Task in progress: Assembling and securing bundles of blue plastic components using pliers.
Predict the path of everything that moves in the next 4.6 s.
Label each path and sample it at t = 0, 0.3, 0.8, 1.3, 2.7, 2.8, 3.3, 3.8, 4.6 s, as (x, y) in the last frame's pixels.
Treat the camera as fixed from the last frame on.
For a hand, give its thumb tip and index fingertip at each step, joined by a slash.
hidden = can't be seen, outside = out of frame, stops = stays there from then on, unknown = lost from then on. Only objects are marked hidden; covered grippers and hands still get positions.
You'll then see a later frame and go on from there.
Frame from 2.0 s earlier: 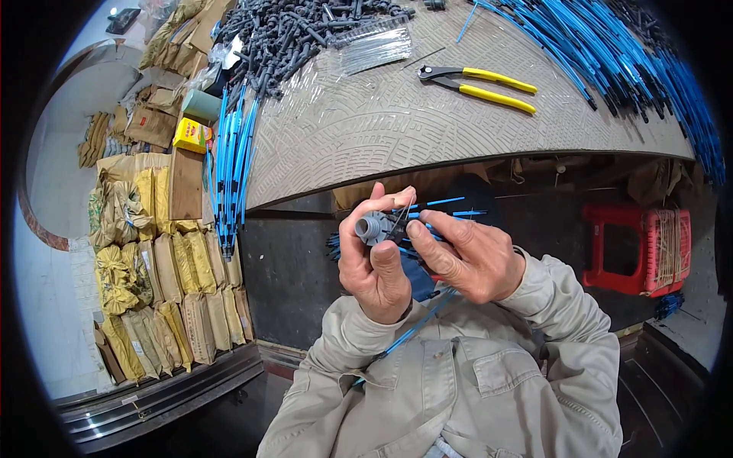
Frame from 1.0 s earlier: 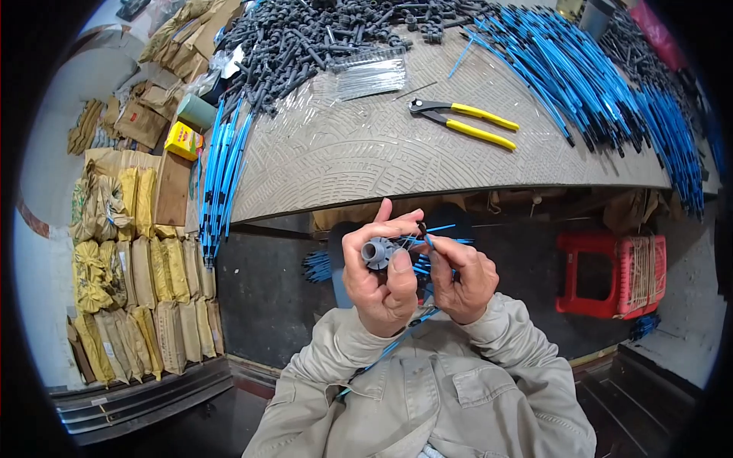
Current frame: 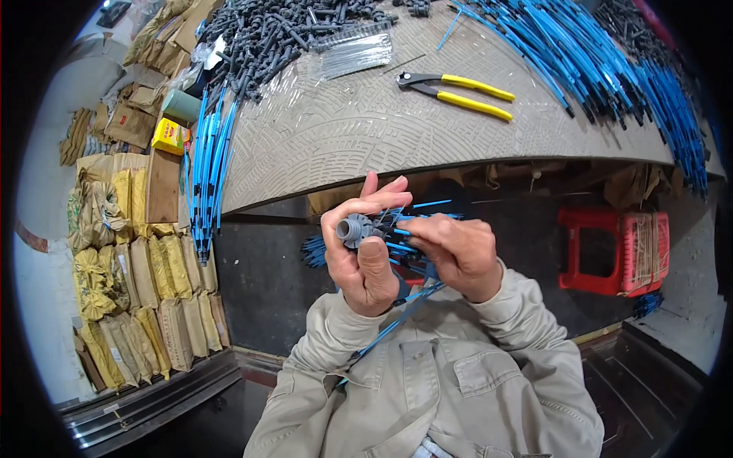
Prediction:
yellow-handled pliers: (451, 90) (451, 90) (451, 90) (451, 90) (315, 222) (309, 221) (336, 233) (313, 196) (377, 272)
bundle of blue ribs wired to a gray hub: (392, 238) (390, 245) (392, 259) (368, 283) (283, 253) (284, 255) (279, 260) (291, 258) (308, 305)
left hand: (376, 235)/(380, 204) (366, 262)/(381, 207) (405, 243)/(387, 231) (366, 267)/(342, 262) (311, 241)/(273, 233) (314, 245)/(273, 234) (306, 251)/(268, 241) (312, 254)/(284, 240) (350, 321)/(326, 272)
right hand: (414, 242)/(410, 226) (411, 244)/(406, 235) (423, 258)/(420, 252) (414, 253)/(417, 255) (370, 196)/(338, 177) (369, 185)/(333, 167) (378, 212)/(364, 200) (343, 128)/(302, 144) (422, 285)/(434, 270)

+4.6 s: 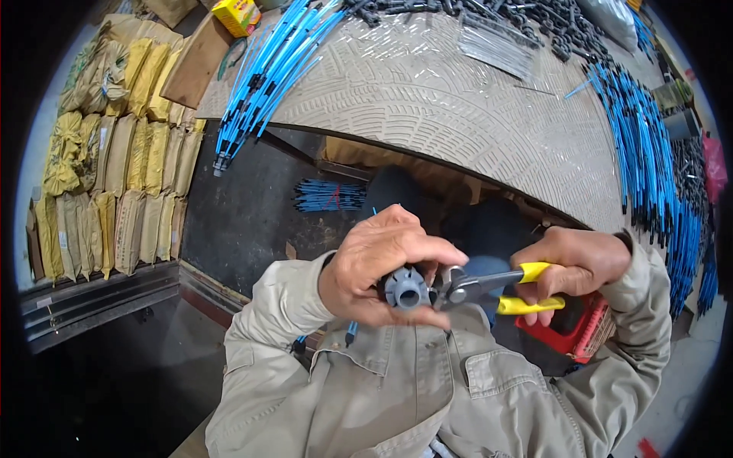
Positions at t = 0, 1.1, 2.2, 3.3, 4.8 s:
yellow-handled pliers: (506, 286) (507, 309) (517, 289) (518, 196) (449, 232)
bundle of blue ribs wired to a gray hub: (403, 289) (423, 270) (432, 253) (447, 252) (341, 280)
left hand: (444, 319)/(454, 265) (437, 340)/(474, 278) (452, 328)/(477, 239) (301, 206)/(294, 160) (381, 297)/(375, 271)
right hand: (529, 309)/(526, 295) (543, 359)/(511, 331) (545, 332)/(548, 337) (473, 250)/(470, 235) (441, 234)/(433, 219)

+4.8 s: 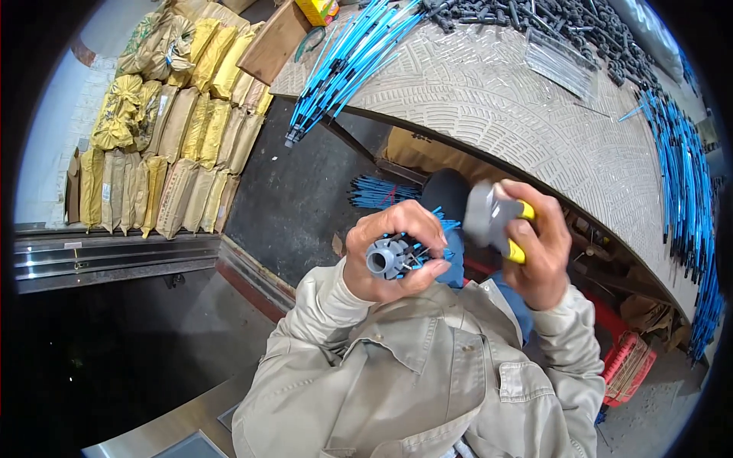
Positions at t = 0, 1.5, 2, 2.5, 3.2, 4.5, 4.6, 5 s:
yellow-handled pliers: (506, 224) (550, 212) (525, 214) (509, 278) (555, 263) (516, 237) (515, 238) (516, 220)
bundle of blue ribs wired to a gray hub: (401, 254) (426, 207) (424, 216) (433, 250) (453, 260) (420, 228) (421, 228) (421, 222)
left hand: (436, 278)/(436, 248) (463, 229)/(462, 202) (459, 234)/(458, 202) (471, 303)/(488, 244) (505, 314)/(511, 261) (470, 281)/(466, 210) (469, 280)/(465, 209) (476, 273)/(467, 201)
right hand: (499, 224)/(494, 208) (551, 170)/(555, 166) (543, 203)/(544, 190) (542, 314)/(533, 303) (560, 277)/(548, 239) (554, 251)/(548, 228) (553, 252)/(547, 231) (564, 224)/(558, 204)

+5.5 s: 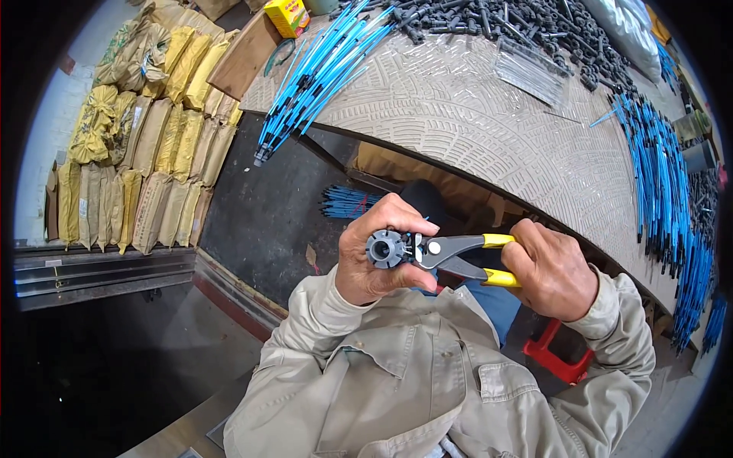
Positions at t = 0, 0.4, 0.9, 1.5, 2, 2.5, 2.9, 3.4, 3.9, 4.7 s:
yellow-handled pliers: (474, 256) (465, 239) (472, 247) (461, 259) (463, 241) (501, 270) (485, 269) (465, 257) (529, 281) (510, 268)
bundle of blue ribs wired to a gray hub: (387, 248) (368, 231) (380, 254) (392, 261) (406, 239) (400, 259) (404, 255) (421, 250) (439, 271) (427, 260)
left hand: (438, 298)/(432, 229) (385, 283)/(391, 196) (409, 327)/(425, 225) (443, 310)/(435, 236) (459, 277)/(443, 219) (433, 314)/(434, 245) (422, 319)/(428, 243) (425, 309)/(443, 228) (449, 319)/(469, 248) (454, 305)/(463, 237)
right hand: (507, 272)/(509, 260) (484, 265)/(476, 236) (502, 245)/(495, 213) (476, 265)/(483, 256) (467, 261)/(482, 254) (517, 307)/(522, 287) (515, 298)/(512, 277) (470, 285)/(471, 268) (559, 302)/(557, 285) (553, 295)/(544, 270)

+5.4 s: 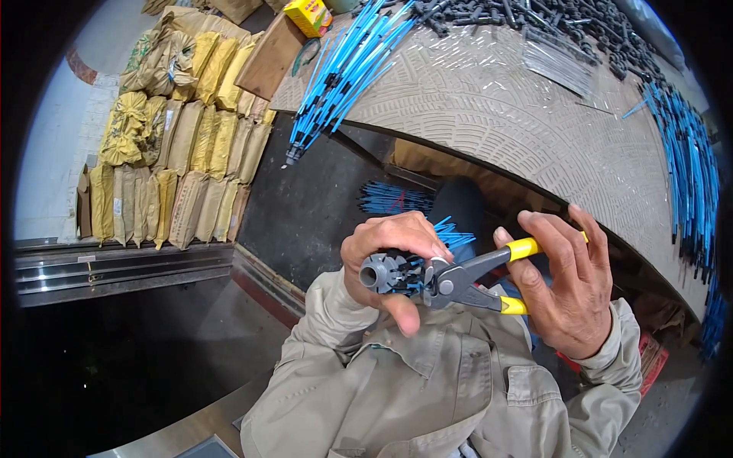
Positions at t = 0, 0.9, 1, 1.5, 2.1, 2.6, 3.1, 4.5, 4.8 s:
yellow-handled pliers: (495, 277) (605, 175) stops
bundle of blue ribs wired to a gray hub: (408, 263) (427, 241) (453, 259) (442, 268) (446, 248) (486, 276) (483, 262) (507, 320) (506, 321)
left hand: (409, 340)/(435, 252) (280, 181)/(307, 165) (314, 183)/(341, 175) (392, 195)/(407, 195) (428, 252)/(434, 216) (443, 275)/(461, 242) (478, 221)/(489, 225) (357, 404)/(364, 394) (350, 391)/(355, 382)
right hand: (522, 266)/(519, 250) (508, 241)/(520, 179) (486, 259)/(485, 195) (452, 307)/(442, 271) (458, 237)/(453, 240) (473, 260)/(475, 256) (490, 243)/(493, 248) (501, 313)/(511, 312) (499, 315)/(508, 313)

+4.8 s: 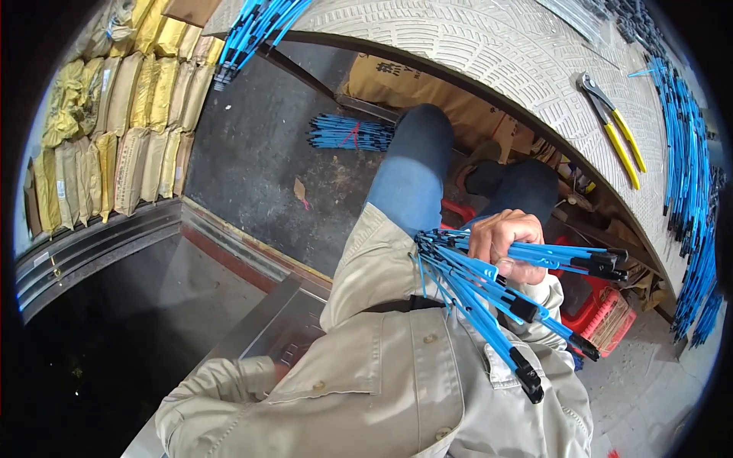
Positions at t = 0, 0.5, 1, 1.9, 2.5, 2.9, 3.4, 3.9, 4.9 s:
bundle of blue ribs wired to a gray hub: (499, 284) (479, 313) (491, 295) (469, 289) (474, 276) (473, 284) (471, 285) (476, 276) (430, 273)
left hand: (313, 347)/(317, 336) (334, 147)/(342, 133) (437, 295)/(458, 240) (426, 241)/(430, 234) (456, 247)/(467, 234) (459, 253)/(471, 240) (458, 255)/(470, 241) (457, 263)/(464, 250) (414, 277)/(412, 257)
right hand: (492, 277)/(500, 274) (468, 294)/(476, 292) (479, 274)/(490, 269) (475, 315)/(485, 316) (466, 266)/(475, 272) (465, 267)/(476, 273) (465, 263)/(475, 271) (477, 231)/(478, 245) (429, 276)/(437, 262)

